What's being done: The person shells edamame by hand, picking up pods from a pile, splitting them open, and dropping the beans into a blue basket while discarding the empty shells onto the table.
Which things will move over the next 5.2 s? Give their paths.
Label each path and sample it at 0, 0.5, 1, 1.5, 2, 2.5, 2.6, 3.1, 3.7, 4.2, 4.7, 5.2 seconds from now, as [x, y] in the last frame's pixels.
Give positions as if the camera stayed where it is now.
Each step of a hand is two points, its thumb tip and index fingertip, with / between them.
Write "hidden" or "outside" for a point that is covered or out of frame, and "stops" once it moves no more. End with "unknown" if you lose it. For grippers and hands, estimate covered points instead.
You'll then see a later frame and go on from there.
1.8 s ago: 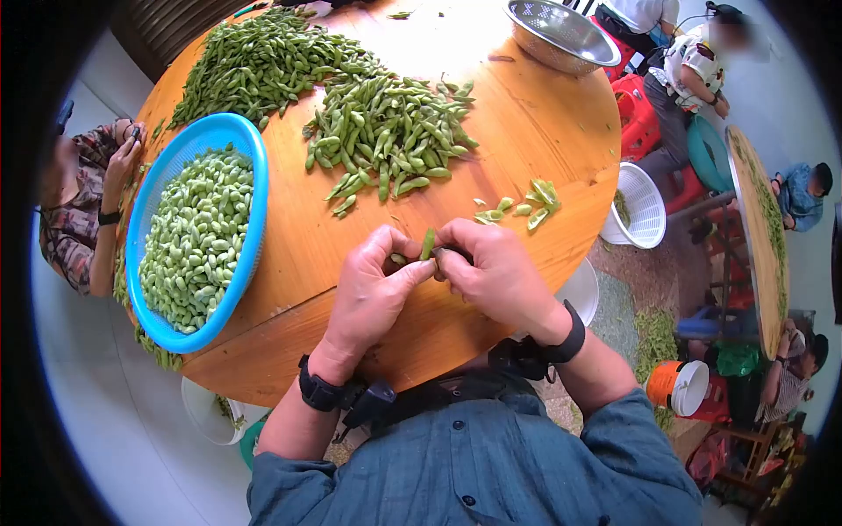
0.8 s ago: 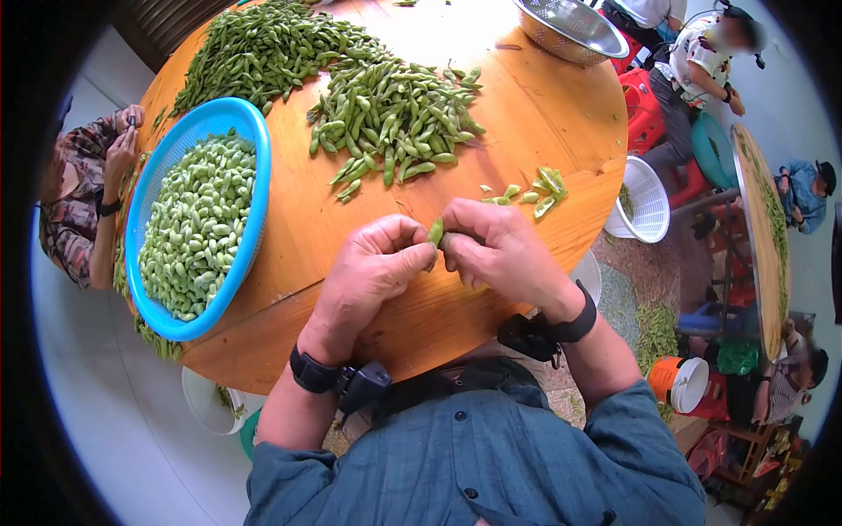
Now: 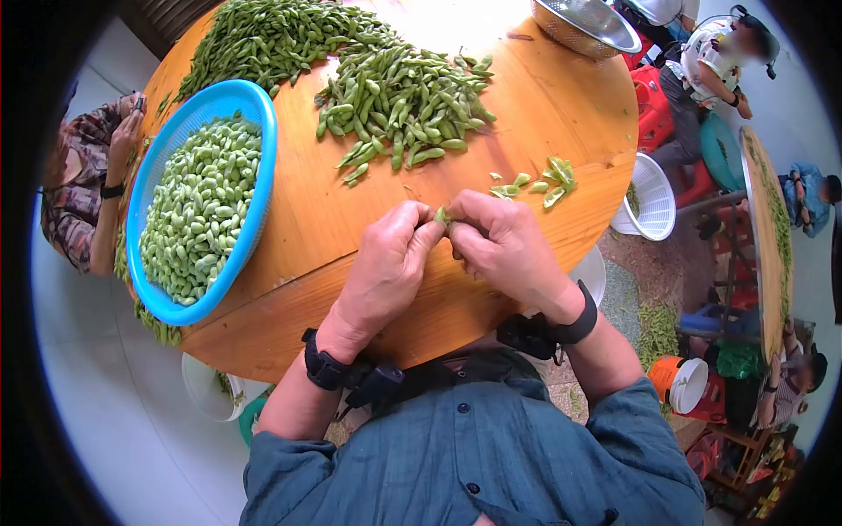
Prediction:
small black-handled knife: hidden hidden [486, 255] [464, 215] [483, 221] [550, 187] [561, 173] [485, 212] [466, 221] hidden hidden hidden
green edamame pod: [442, 216] [437, 221] [436, 224] [431, 235] [444, 218] [509, 188] [514, 187] [514, 187] [514, 187] [514, 187] hidden hidden
green edamame pod: hidden hidden hidden hidden hidden hidden hidden [426, 174] [445, 223] stops
left hand: [437, 224]/[434, 225] [418, 205]/[434, 224] [423, 207]/[437, 228] [419, 198]/[442, 228] [429, 214]/[440, 216] [419, 191]/[425, 202] [432, 180]/[424, 172] [418, 167]/[415, 180] [438, 220]/[437, 229] [437, 220]/[438, 227] [456, 235]/[439, 226] [435, 212]/[442, 235]
right hand: [458, 228]/[456, 228] [460, 219]/[453, 226] [441, 212]/[430, 208] [439, 216]/[442, 202] [447, 211]/[448, 207] [535, 187]/[526, 174] [553, 170]/[554, 155] [490, 214]/[476, 204] [469, 226]/[458, 211] [467, 218]/[460, 212] [476, 218]/[468, 218] [471, 226]/[459, 229]

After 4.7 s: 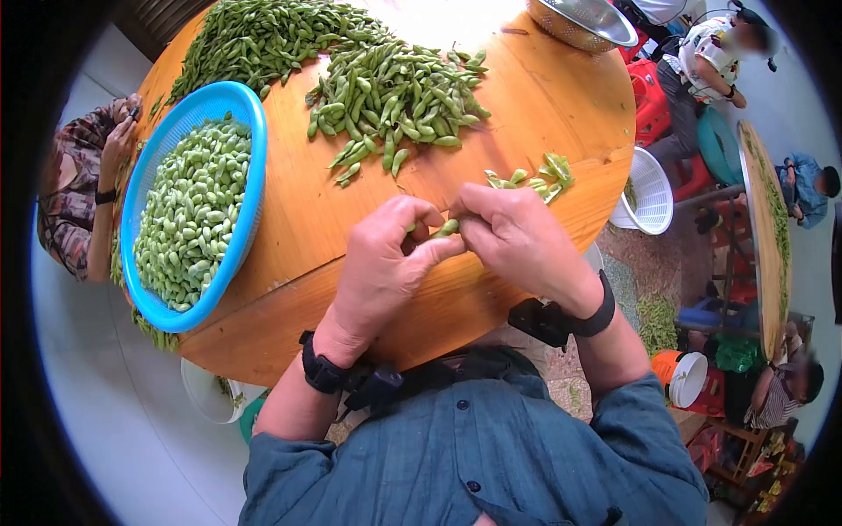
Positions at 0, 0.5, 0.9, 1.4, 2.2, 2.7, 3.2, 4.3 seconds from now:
small black-handled knife: hidden hidden hidden hidden [471, 214] [472, 200] [488, 218] [476, 249]
green edamame pod: [446, 229] [442, 226] [422, 215] [415, 214] [428, 228] [429, 218] [437, 219] [429, 218]
left hand: [450, 235]/[432, 226] [428, 212]/[436, 236] [411, 195]/[421, 216] [392, 183]/[408, 211] [411, 194]/[427, 225] [406, 192]/[421, 216] [421, 203]/[422, 209] [416, 207]/[426, 204]
right hand: [470, 218]/[463, 217] [465, 226]/[453, 229] [450, 222]/[439, 223] [466, 212]/[459, 212] [433, 220]/[435, 205] [434, 204]/[438, 203] [446, 197]/[446, 197] [434, 227]/[437, 234]

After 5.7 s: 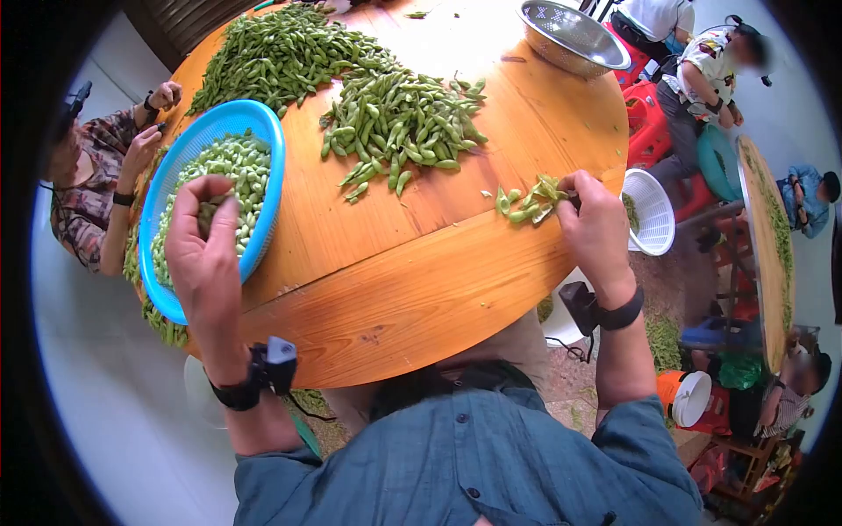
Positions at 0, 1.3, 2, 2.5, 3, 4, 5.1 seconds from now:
small black-handled knife: [574, 201] [466, 227] hidden hidden hidden [470, 236] [465, 220]
left hand: [228, 197]/[226, 183] [430, 223]/[422, 213] [439, 229]/[431, 227] [430, 223]/[425, 218] [427, 215]/[429, 221] [439, 226]/[431, 222] [427, 211]/[436, 223]
right hand: [566, 200]/[568, 192] [468, 229]/[461, 223] [455, 220]/[453, 212] [448, 221]/[443, 215] [449, 221]/[456, 225] [448, 214]/[445, 193] [450, 215]/[454, 213]

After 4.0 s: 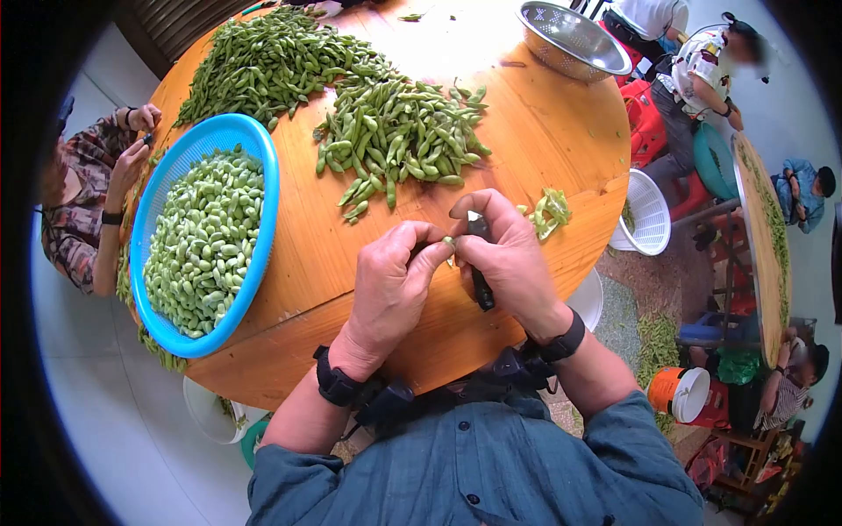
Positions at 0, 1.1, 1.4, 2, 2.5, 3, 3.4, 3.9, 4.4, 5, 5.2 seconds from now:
small black-handled knife: [480, 260] [474, 243] [476, 240] [478, 232] [475, 235] [490, 238] [463, 251] [461, 244] [463, 242] hidden hidden
green edamame pod: hidden hidden hidden [418, 208] [445, 239] [438, 232] [440, 241] [439, 234] [444, 237] [446, 243] [446, 246]
left hand: [447, 250]/[439, 246] [435, 234]/[443, 246] [385, 200]/[385, 198] [411, 221]/[413, 219] [430, 240]/[448, 240] [415, 224]/[422, 227] [440, 237]/[443, 239] [435, 237]/[438, 238] [439, 250]/[432, 246] [442, 248]/[437, 251] [450, 258]/[436, 254]
right hand: [457, 238]/[453, 215] [459, 239]/[463, 236] [480, 229]/[483, 228] [473, 236]/[467, 224] [468, 234]/[459, 224] [481, 234]/[478, 219] [455, 252]/[455, 245] [460, 244]/[451, 240] [462, 246]/[453, 242] [459, 243]/[456, 247] [463, 246]/[460, 253]

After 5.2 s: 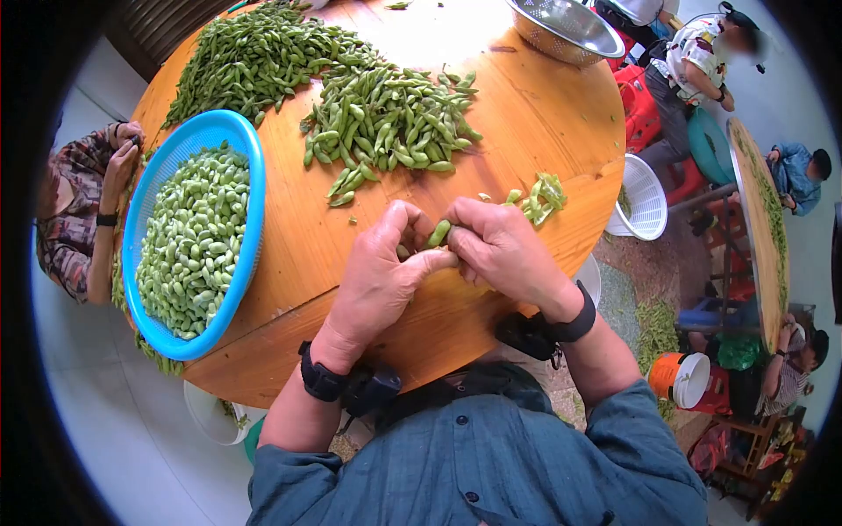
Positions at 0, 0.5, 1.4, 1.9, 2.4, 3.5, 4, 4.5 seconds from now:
small black-handled knife: hidden hidden [476, 249] [454, 217] [469, 224] hidden [472, 233] [462, 241]
green edamame pod: [438, 234] [434, 237] [431, 219] [420, 217] [439, 203] hidden hidden hidden
slim green edamame pod: [409, 292] [409, 292] [409, 292] [409, 292] [409, 292] [502, 232] hidden hidden
left hand: [443, 247]/[427, 243] [419, 224]/[429, 236] [422, 224]/[432, 205] [411, 227]/[421, 205] [402, 219]/[413, 213] [441, 179]/[436, 163] [431, 219]/[433, 229] [433, 246]/[428, 243]
right hand: [455, 233]/[452, 241] [456, 236]/[449, 249] [431, 223]/[433, 229] [421, 220]/[421, 223] [439, 211]/[440, 215] [519, 210]/[514, 200] [471, 234]/[454, 224] [460, 242]/[452, 237]

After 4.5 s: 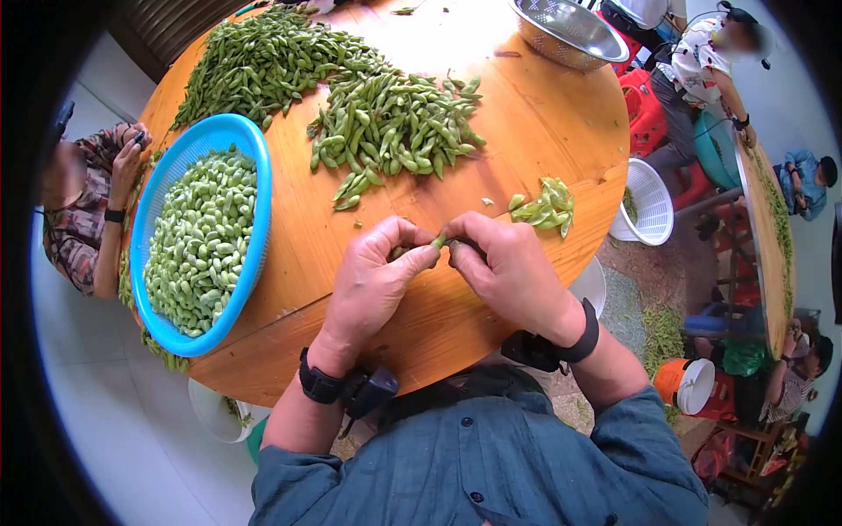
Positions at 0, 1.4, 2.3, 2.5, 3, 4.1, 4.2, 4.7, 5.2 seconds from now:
small black-handled knife: [463, 245] hidden hidden [467, 231] hidden hidden hidden hidden [495, 278]
green edamame pod: [438, 242] [428, 241] [428, 234] [429, 238] [493, 212] stops
green edamame pod: hidden hidden hidden hidden [353, 201] [445, 243] stops
left hand: [435, 249]/[430, 247] [410, 225]/[416, 238] [419, 224]/[431, 251] [414, 220]/[427, 232] [349, 206]/[344, 202] [440, 247]/[431, 250] [438, 241]/[431, 249] [440, 241]/[436, 251] [438, 235]/[430, 242]
right hand: [461, 246]/[454, 241] [444, 239]/[442, 244] [438, 241]/[445, 238] [445, 236]/[445, 230] [515, 210]/[513, 188] [456, 243]/[461, 243] [456, 242]/[461, 241] [463, 242]/[458, 243] [458, 244]/[451, 251]

